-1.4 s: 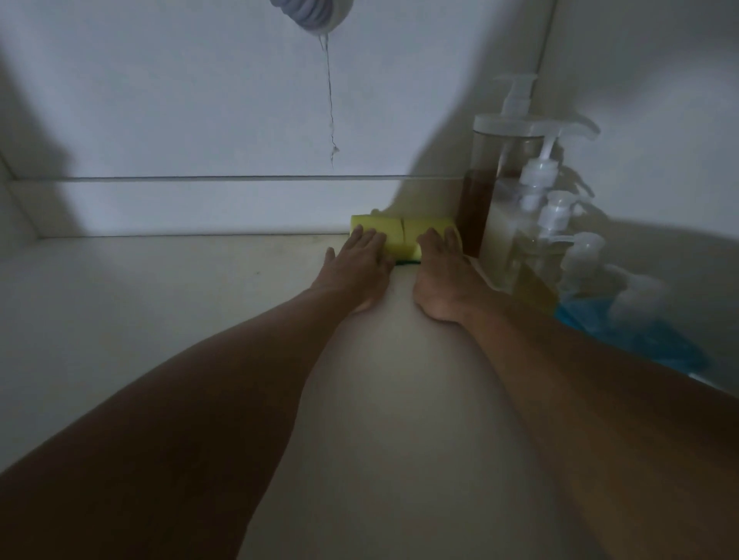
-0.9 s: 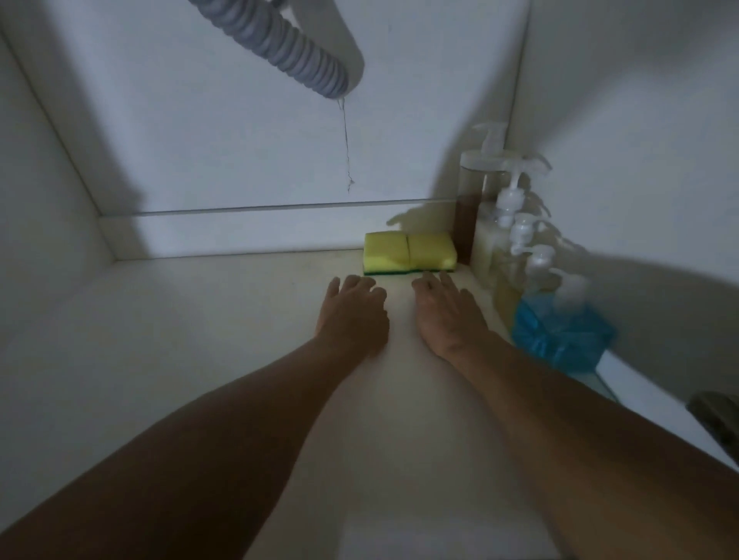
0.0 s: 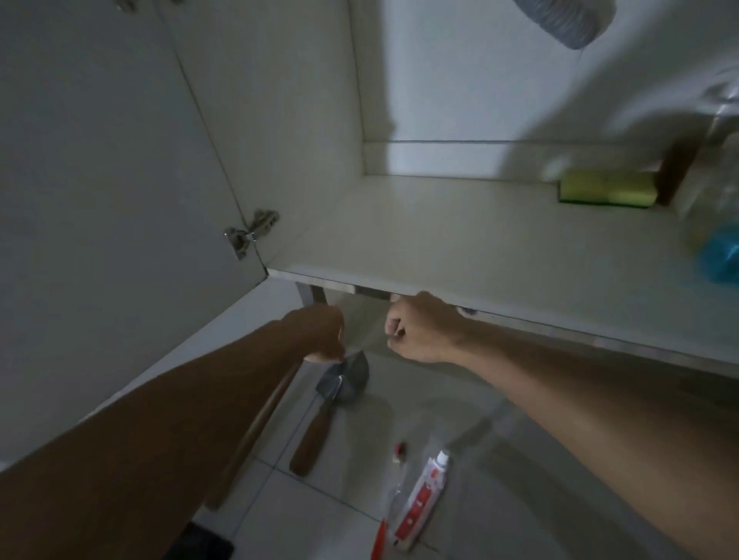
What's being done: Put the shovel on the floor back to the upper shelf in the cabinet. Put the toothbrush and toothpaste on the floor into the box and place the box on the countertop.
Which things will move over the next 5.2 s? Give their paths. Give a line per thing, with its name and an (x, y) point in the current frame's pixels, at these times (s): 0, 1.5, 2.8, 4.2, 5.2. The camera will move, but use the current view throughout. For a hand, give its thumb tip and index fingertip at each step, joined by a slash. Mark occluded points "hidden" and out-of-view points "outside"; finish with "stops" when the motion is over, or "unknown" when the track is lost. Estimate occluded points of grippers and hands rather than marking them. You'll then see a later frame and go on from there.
small hoe with long wooden handle: (261, 424) (194, 409) (458, 230) (480, 204) (482, 199)
trowel with short wooden handle: (329, 404) (293, 386) (537, 226) (531, 208) (531, 206)
left hand: (344, 355)/(336, 338) (219, 395)/(211, 384) (474, 223)/(461, 212) (500, 191)/(480, 195) (508, 355)/(497, 348)
right hand: (394, 339)/(390, 341) (272, 412)/(290, 408) (525, 228)/(535, 223) (534, 186)/(541, 214) (537, 348)/(544, 346)

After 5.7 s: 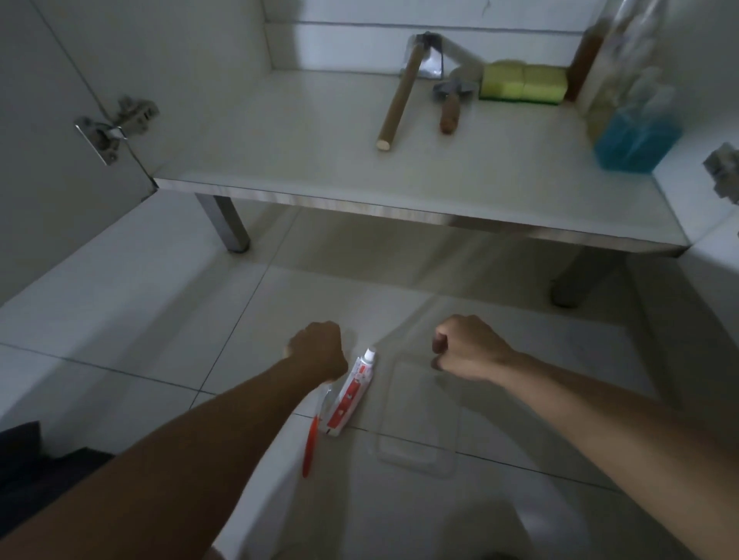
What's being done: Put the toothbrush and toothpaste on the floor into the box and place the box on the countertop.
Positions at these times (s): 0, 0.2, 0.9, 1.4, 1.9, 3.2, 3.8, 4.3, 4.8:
red-handled toothbrush: (315, 425) (315, 425) (314, 412) (314, 410) (368, 360) (377, 335) outside hidden hidden
red and white toothpaste tube: (351, 393) (351, 393) (349, 393) (347, 401) (397, 360) (406, 353) outside hidden hidden
clear plastic box: (418, 416) (418, 416) (418, 416) (418, 416) (418, 416) (394, 352) (30, 20) hidden hidden
left hand: (337, 364)/(333, 351) (338, 375)/(336, 361) (320, 378)/(314, 369) (325, 382)/(318, 376) (372, 344)/(368, 336) (351, 347)/(348, 347) outside unknown
right hand: (436, 364)/(435, 355) (429, 352)/(427, 344) (383, 343)/(374, 331) (359, 355)/(358, 342) (409, 312)/(408, 307) (434, 328)/(438, 330) outside unknown

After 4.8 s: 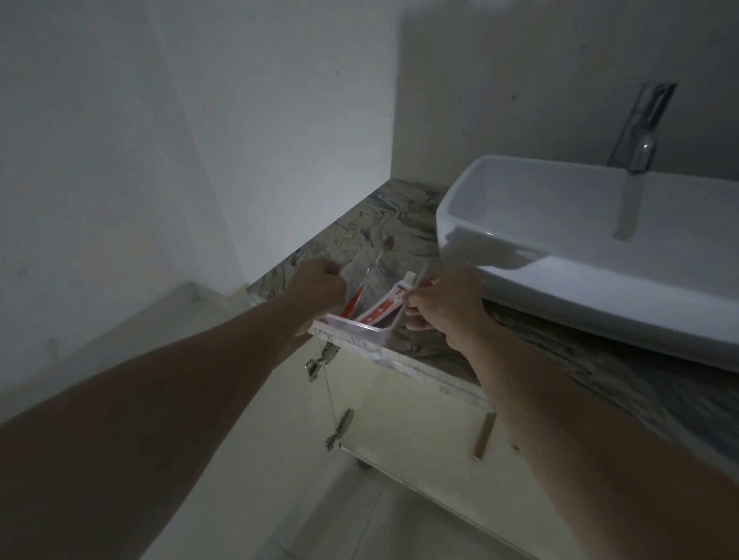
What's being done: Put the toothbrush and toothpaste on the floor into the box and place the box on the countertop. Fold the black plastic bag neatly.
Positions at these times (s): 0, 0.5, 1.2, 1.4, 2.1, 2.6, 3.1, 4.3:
red-handled toothbrush: (363, 285) (364, 270) (364, 270) hidden hidden hidden hidden hidden
red and white toothpaste tube: (387, 303) (388, 286) (388, 286) hidden hidden hidden hidden hidden
clear plastic box: (372, 298) (376, 280) (373, 286) (373, 286) hidden hidden hidden hidden
left hand: (334, 292)/(348, 279) (334, 279)/(321, 259) outside outside outside outside outside outside
right hand: (407, 297)/(410, 297) (400, 299)/(403, 305) outside outside outside outside outside outside

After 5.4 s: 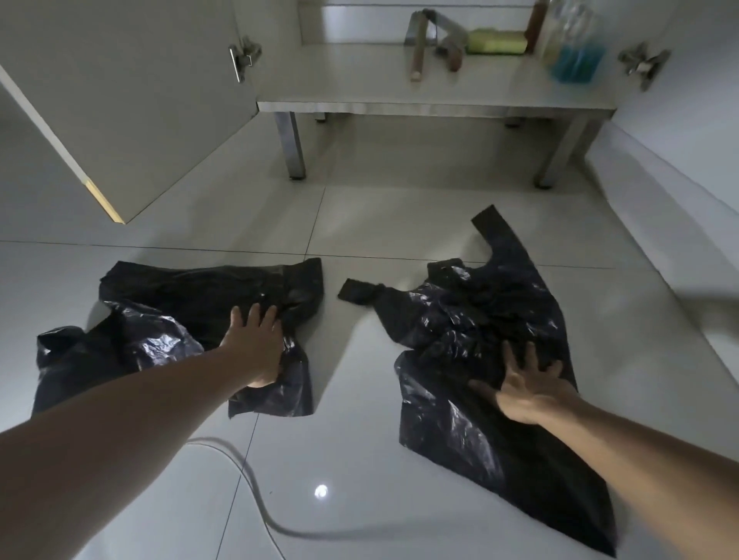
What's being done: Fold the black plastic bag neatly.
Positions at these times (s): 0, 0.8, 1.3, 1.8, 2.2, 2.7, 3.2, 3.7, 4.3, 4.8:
black plastic bag: (497, 369) (494, 382) (484, 341) (486, 338) (486, 340) (478, 349) (477, 358) (473, 357) (475, 358) (480, 366)
left hand: (277, 357)/(279, 312) (417, 311)/(392, 287) (441, 313)/(431, 299) (446, 353)/(420, 316) (422, 383)/(386, 327) (429, 417)/(422, 356) (454, 403)/(425, 357) (460, 424)/(428, 372) (456, 420)/(416, 369) (461, 362)/(459, 323)
right hand: (467, 375)/(504, 338) (476, 417)/(496, 343) (476, 364)/(500, 315) (482, 363)/(508, 332) (499, 391)/(505, 341) (510, 403)/(528, 358) (520, 423)/(540, 386) (543, 434)/(566, 397) (526, 421)/(549, 385) (512, 388)/(523, 353)

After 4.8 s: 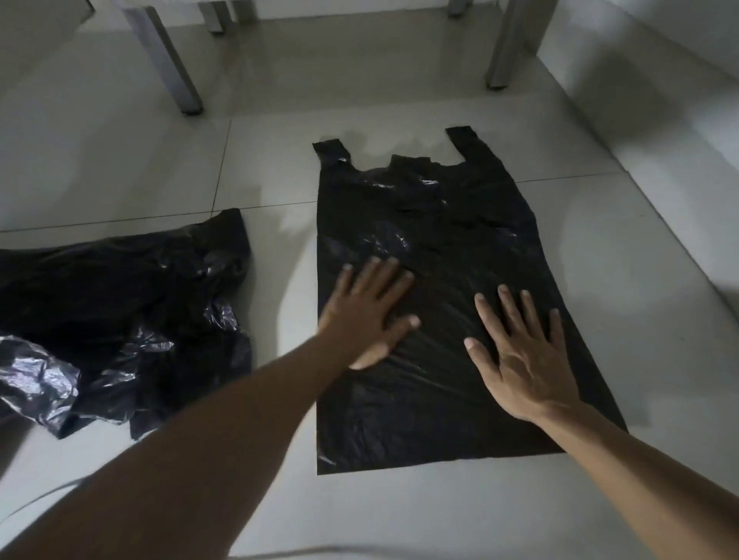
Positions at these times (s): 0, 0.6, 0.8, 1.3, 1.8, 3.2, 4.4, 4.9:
black plastic bag: (439, 312) (434, 315) (434, 309) (415, 290) (412, 276) (429, 283) (428, 315) (428, 315)
left hand: (412, 316)/(406, 269) (410, 268)/(391, 228) (411, 267)/(390, 225) (370, 211)/(344, 182) (374, 187)/(341, 157) (401, 222)/(373, 191) (352, 350)/(332, 309) (72, 336)/(68, 314)
right hand: (472, 337)/(483, 292) (472, 245)/(489, 218) (448, 232)/(467, 196) (446, 234)/(460, 203) (446, 234)/(462, 208) (462, 208)/(480, 179) (467, 313)/(479, 259) (199, 282)/(225, 263)

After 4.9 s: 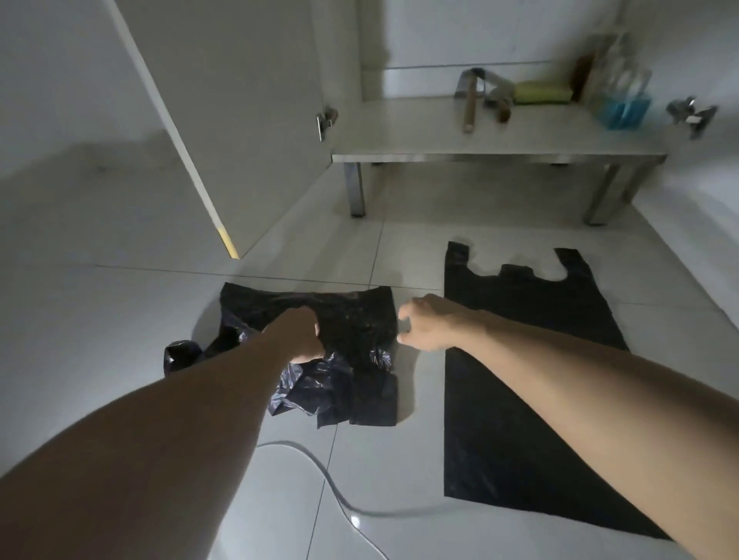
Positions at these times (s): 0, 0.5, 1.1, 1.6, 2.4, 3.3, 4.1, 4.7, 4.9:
black plastic bag: (329, 346) (322, 347) (387, 321) (420, 272) (504, 358) (553, 272) (538, 374) (545, 386) (544, 389)
left hand: (320, 349)/(313, 336) (304, 391)/(303, 357) (288, 324)/(290, 322) (377, 256)/(379, 260) (427, 375)/(414, 364) (482, 238)/(478, 218) (467, 433)/(454, 431) (461, 444)/(455, 430) (455, 447)/(448, 430)
right hand: (401, 333)/(409, 324) (383, 362)/(384, 352) (474, 288)/(481, 273) (478, 250)/(491, 297) (604, 364)/(603, 371) (711, 217)/(701, 208) (670, 472)/(683, 459) (672, 520)/(681, 478) (676, 530)/(689, 485)

